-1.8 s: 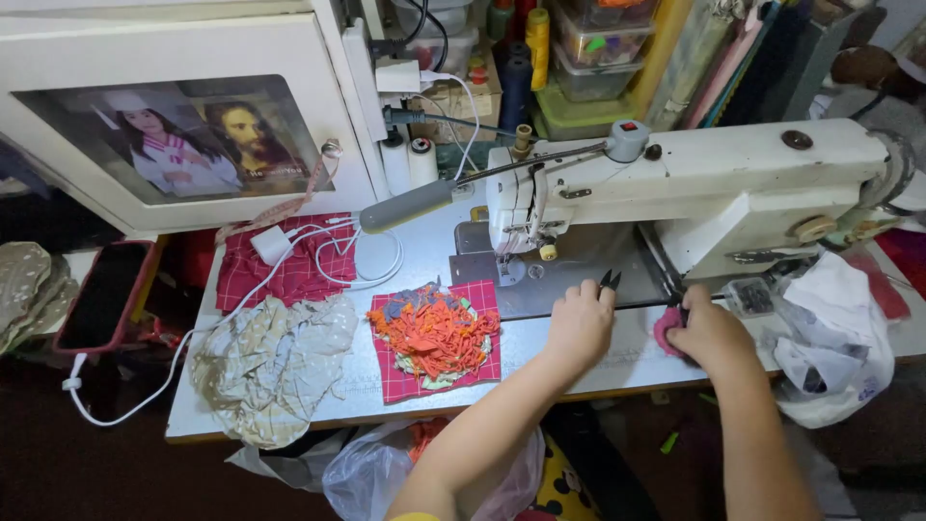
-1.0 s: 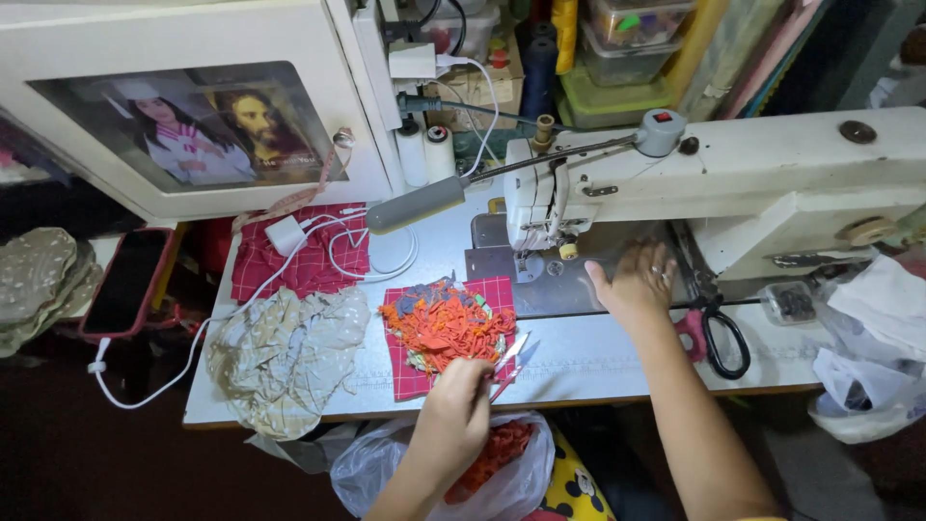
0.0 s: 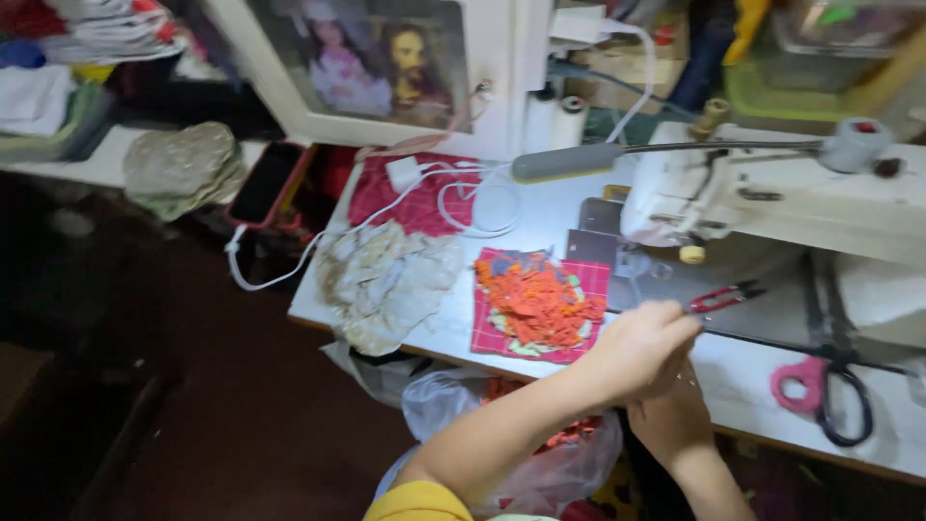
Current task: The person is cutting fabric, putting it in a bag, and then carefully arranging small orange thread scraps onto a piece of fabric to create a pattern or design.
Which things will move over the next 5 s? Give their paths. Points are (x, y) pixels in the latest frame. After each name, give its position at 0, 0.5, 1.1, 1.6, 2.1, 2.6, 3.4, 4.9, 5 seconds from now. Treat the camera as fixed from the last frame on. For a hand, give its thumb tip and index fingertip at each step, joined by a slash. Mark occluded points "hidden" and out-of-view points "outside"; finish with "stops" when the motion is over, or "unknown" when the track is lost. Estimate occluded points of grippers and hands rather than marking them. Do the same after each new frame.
small red thread snips: (721, 300) (788, 323) stops
translucent plastic bag of orange scraps: (528, 449) (508, 443) (501, 444) (503, 449) (456, 446) (371, 368) hidden hidden hidden
left hand: (684, 346)/(684, 339) (440, 384)/(442, 375) (454, 385)/(454, 391) (435, 420)/(434, 424) (459, 469)/(473, 440) (355, 349)/(351, 322) (370, 307)/(363, 293) (393, 374)/(390, 364) (419, 356)/(415, 342)
right hand: (631, 383)/(638, 336) (535, 490)/(507, 463) (560, 406)/(564, 364) (567, 507)/(569, 478) (466, 485)/(447, 453) (549, 488)/(544, 480) (574, 424)/(558, 418) (720, 314)/(719, 294) (688, 302)/(681, 274)

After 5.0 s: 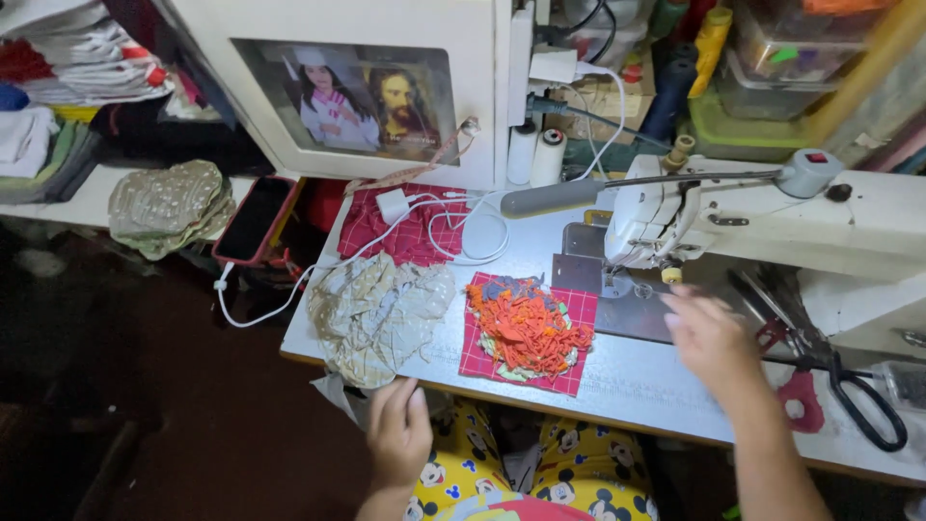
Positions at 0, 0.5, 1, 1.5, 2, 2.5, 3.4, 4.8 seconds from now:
red checked fabric square: (528, 334) (540, 343) (565, 344) (546, 347) (541, 355) (535, 355) (530, 346) (532, 342)
pile of orange and grey thread scraps: (527, 327) (513, 341) (535, 337) (532, 347) (536, 356) (532, 353) (535, 344) (529, 345)
left hand: (418, 394)/(413, 380) (477, 331)/(470, 336) (506, 313)/(503, 293) (502, 292)/(503, 282) (534, 340)/(517, 311) (514, 306)/(505, 300) (511, 312)/(521, 295) (538, 289)/(544, 266)
right hand: (674, 323)/(665, 296) (501, 337)/(495, 308) (527, 325)/(532, 297) (545, 319)/(538, 292) (543, 316)/(542, 291) (559, 312)/(550, 314) (555, 294)/(550, 284) (553, 300)/(550, 289)

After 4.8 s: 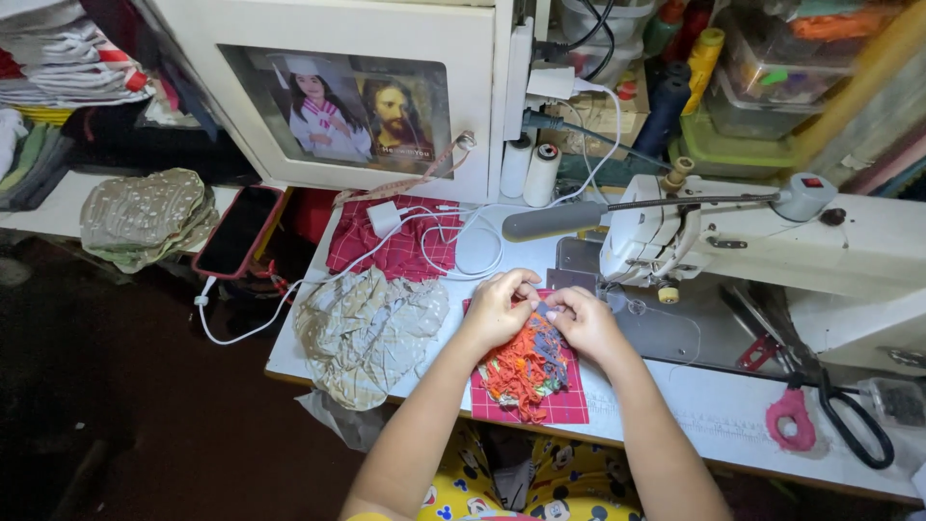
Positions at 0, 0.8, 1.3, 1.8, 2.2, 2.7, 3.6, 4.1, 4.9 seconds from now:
left hand: (533, 305)/(540, 282) (530, 300)/(526, 286) (510, 326)/(519, 323) (531, 329)/(520, 323) (507, 342)/(503, 342) (523, 324)/(519, 308) (499, 305)/(494, 292) (488, 305)/(496, 299) (523, 364)/(501, 356)
right hand: (548, 315)/(546, 304) (554, 310)/(552, 309) (558, 306)/(556, 308) (541, 323)/(539, 325) (545, 327)/(545, 331) (541, 339)/(540, 308) (556, 309)/(550, 297) (533, 328)/(526, 306) (524, 351)/(520, 340)

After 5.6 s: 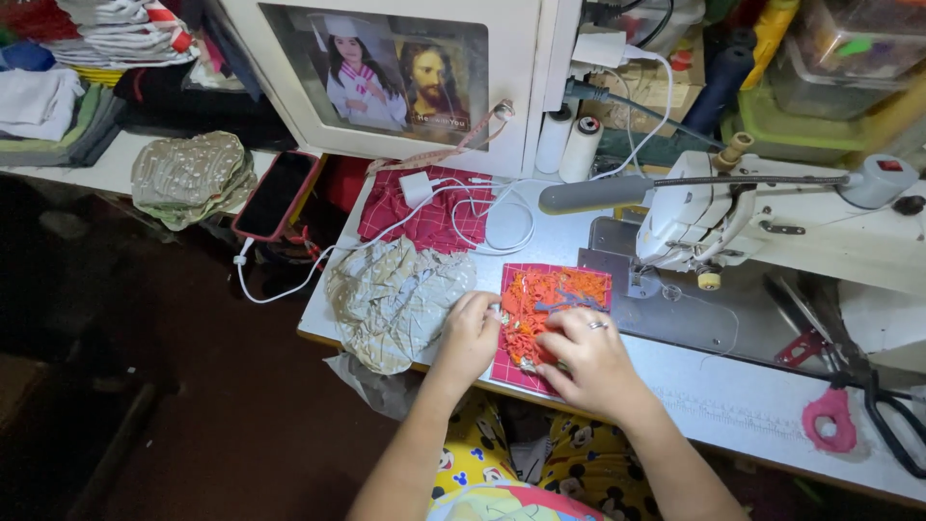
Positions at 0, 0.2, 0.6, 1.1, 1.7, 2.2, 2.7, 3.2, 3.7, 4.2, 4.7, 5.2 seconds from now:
pile of orange and grey thread scraps: (544, 316) (544, 314) (545, 322) (538, 324) (551, 319) (560, 329) (558, 332) (565, 331) stops
left hand: (494, 315)/(503, 302) (500, 309)/(511, 288) (525, 301)/(521, 277) (518, 290)/(516, 276) (527, 356)/(520, 345) (552, 329)/(570, 317) (561, 314)/(584, 310) (568, 341)/(566, 331) (567, 332)/(564, 324) (563, 329)/(563, 326) (570, 316)/(569, 307) (528, 297)/(537, 292)
right hand: (539, 367)/(540, 344) (539, 361)/(536, 354) (563, 326)/(549, 318) (539, 308)/(537, 286) (557, 365)/(558, 350) (567, 366)/(564, 346) (580, 377)/(576, 371) (577, 366)/(589, 359) (576, 378)/(595, 387) (596, 361)/(614, 373) (583, 334)/(599, 335) (609, 314)/(608, 302)

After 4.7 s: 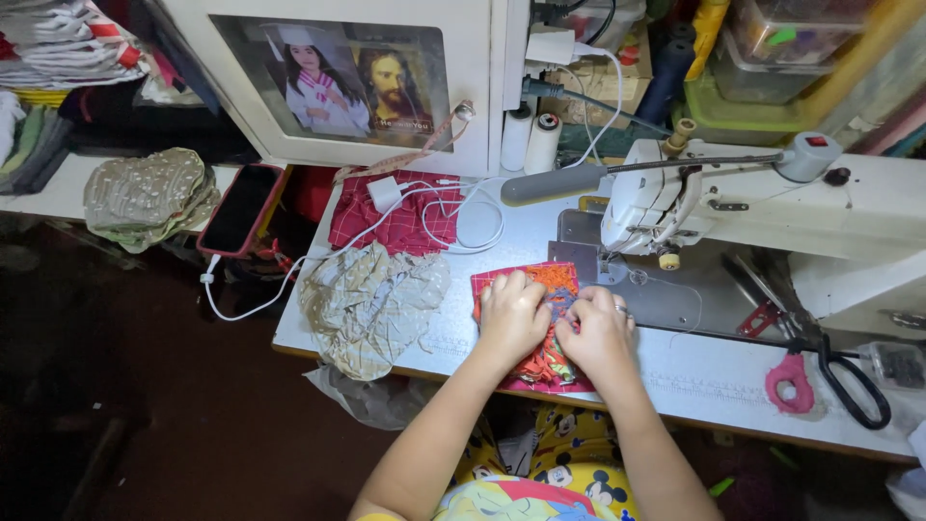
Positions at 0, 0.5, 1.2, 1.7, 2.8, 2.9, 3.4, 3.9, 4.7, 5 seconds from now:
pile of orange and grey thread scraps: (546, 326) (542, 325) (537, 328) (534, 327) (542, 323) (540, 322) (543, 323) (547, 327) (519, 327) (515, 325)
left hand: (544, 308)/(543, 300) (502, 293)/(510, 287) (539, 285)/(541, 275) (540, 292)/(550, 265) (510, 302)/(525, 303) (499, 295)/(515, 291) (514, 284)/(520, 268) (554, 329)/(548, 303) (482, 281)/(491, 262) (460, 287)/(479, 261)
right hand: (558, 325)/(573, 324) (581, 303)/(579, 292) (565, 278)/(565, 267) (560, 286)/(553, 281) (580, 280)/(560, 275) (568, 279)/(552, 269) (578, 270)/(569, 259) (561, 294)/(562, 284) (517, 328)/(528, 285) (523, 318)/(529, 279)

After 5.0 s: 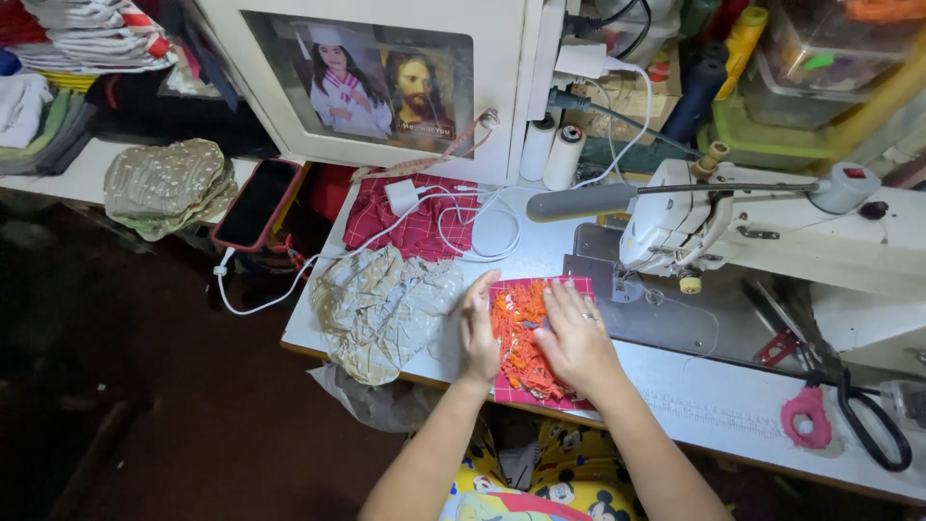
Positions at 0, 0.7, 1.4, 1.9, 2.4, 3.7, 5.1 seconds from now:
left hand: (476, 297)/(495, 271) (478, 328)/(480, 319) (504, 333)/(499, 339) (484, 324)/(481, 315) (485, 327)/(490, 318) (506, 331)/(509, 331) (483, 318)/(490, 300)
right hand: (536, 331)/(544, 291) (521, 343)/(518, 333) (569, 356)/(562, 340) (617, 352)/(615, 335) (583, 344)/(581, 333) (519, 343)/(518, 337) (539, 310)/(532, 287)

